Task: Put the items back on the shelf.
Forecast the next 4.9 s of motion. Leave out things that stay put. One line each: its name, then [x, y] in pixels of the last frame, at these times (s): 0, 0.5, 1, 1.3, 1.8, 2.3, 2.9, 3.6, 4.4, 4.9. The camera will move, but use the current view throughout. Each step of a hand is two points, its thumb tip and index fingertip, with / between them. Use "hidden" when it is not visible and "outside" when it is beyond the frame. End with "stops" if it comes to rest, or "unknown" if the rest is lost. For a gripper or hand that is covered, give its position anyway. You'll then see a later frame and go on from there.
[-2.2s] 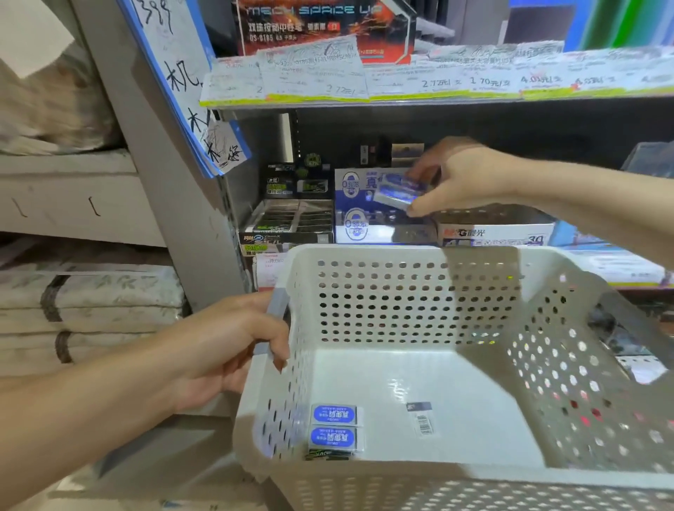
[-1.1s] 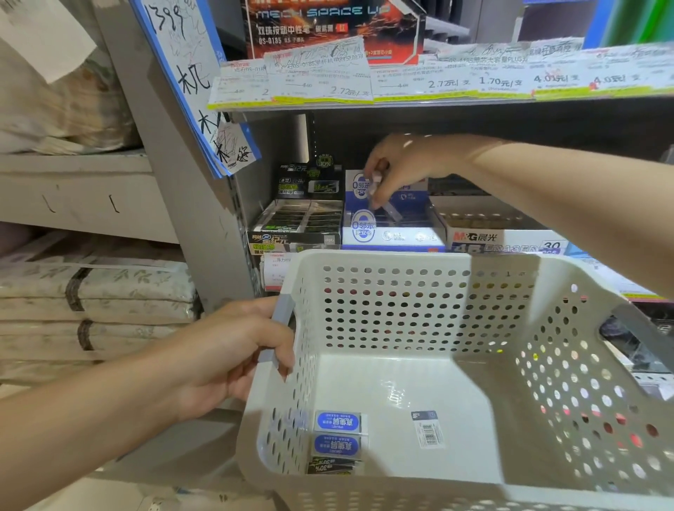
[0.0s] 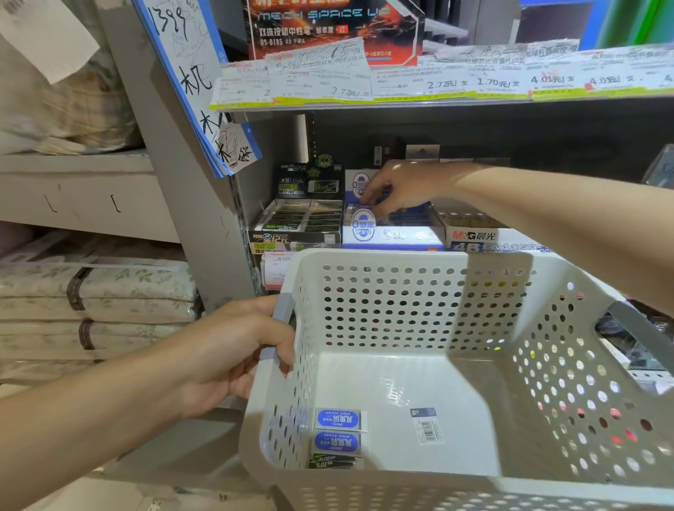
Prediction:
blue and white wrapped erasers: [338, 431] [338, 431] [338, 431] [338, 431] [340, 424] [363, 403] [360, 402] [389, 210] [402, 207] [399, 212]
right hand: [365, 214]/[359, 207] [375, 215]/[371, 204] [383, 193]/[382, 204] [360, 410]/[354, 391] [368, 439]/[343, 397] [361, 371]/[336, 359] [365, 420]/[376, 397] [394, 231]/[407, 207] [406, 221]/[403, 205] [391, 216]/[385, 209]

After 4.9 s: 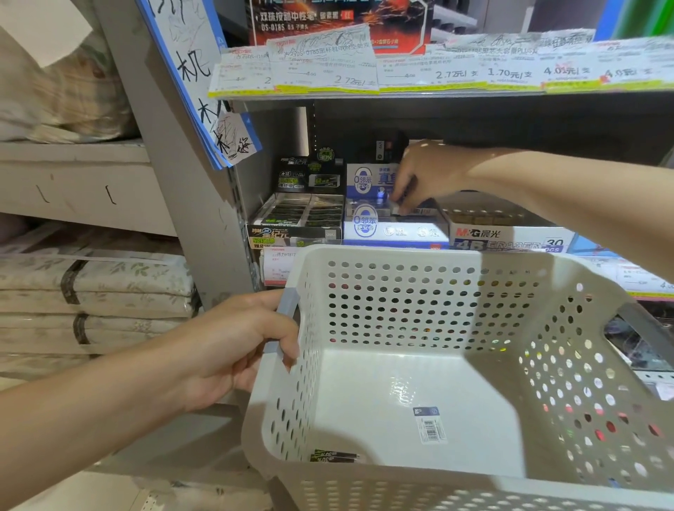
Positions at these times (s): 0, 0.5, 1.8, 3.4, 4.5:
white perforated plastic basket: [457, 379] [455, 381] [441, 380] [436, 389] [402, 390]
black and green wrapped erasers: [334, 456] [334, 456] [334, 456] [322, 421] [305, 194]
left hand: [296, 362]/[341, 324] [294, 359]/[337, 320] [286, 360]/[326, 320] [273, 373]/[317, 323] [241, 383]/[285, 339]
right hand: [394, 212]/[388, 205] [404, 210]/[393, 199] [374, 252]/[374, 265] [320, 439]/[293, 378] [298, 178]/[308, 183]

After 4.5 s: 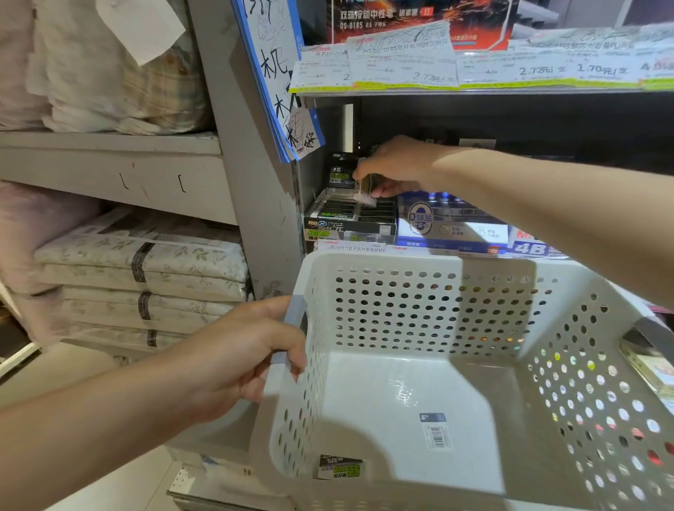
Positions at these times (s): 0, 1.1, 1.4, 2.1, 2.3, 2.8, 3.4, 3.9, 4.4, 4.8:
white perforated plastic basket: [463, 388] [460, 384] [460, 383] [465, 390] [466, 388] [473, 387] [480, 390] [480, 394] [485, 397] [474, 392]
black and green wrapped erasers: [364, 190] [355, 204] [343, 209] [340, 209] stops
black and green wrapped erasers: [340, 467] [340, 467] [340, 467] [340, 467] [340, 467] [340, 467] [358, 434] [386, 437] [368, 423] [375, 383]
left hand: [302, 367]/[346, 329] [295, 371]/[341, 331] [294, 370]/[338, 326] [302, 366]/[344, 325] [303, 368]/[346, 329] [312, 370]/[352, 320] [317, 370]/[360, 326] [317, 371]/[357, 326] [320, 373]/[362, 327] [313, 367]/[354, 324]
right hand: [353, 174]/[361, 180] [354, 209]/[343, 198] [342, 204]/[338, 203] [357, 205]/[333, 197] [373, 180]/[351, 167] [362, 444]/[355, 417] [358, 446]/[355, 404] [388, 424]/[353, 438] [364, 436]/[373, 391] [378, 403]/[376, 373]

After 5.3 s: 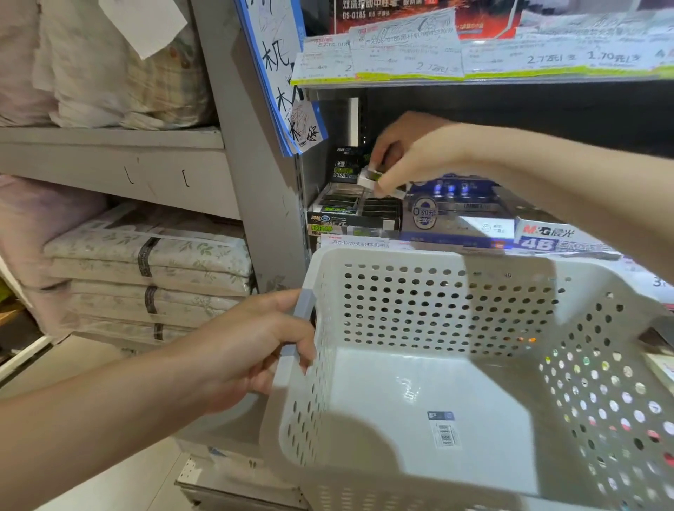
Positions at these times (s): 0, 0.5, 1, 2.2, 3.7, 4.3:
white perforated plastic basket: [472, 384] [466, 379] [457, 379] [440, 401] outside outside
black and green wrapped erasers: [377, 181] [359, 185] [346, 191] [342, 194] hidden hidden
left hand: [311, 361]/[353, 321] [306, 368]/[350, 319] [296, 361]/[340, 320] [274, 371]/[316, 326] outside outside
right hand: [364, 195]/[368, 179] [351, 192]/[355, 182] [342, 190]/[339, 189] [392, 204]/[377, 180] outside outside

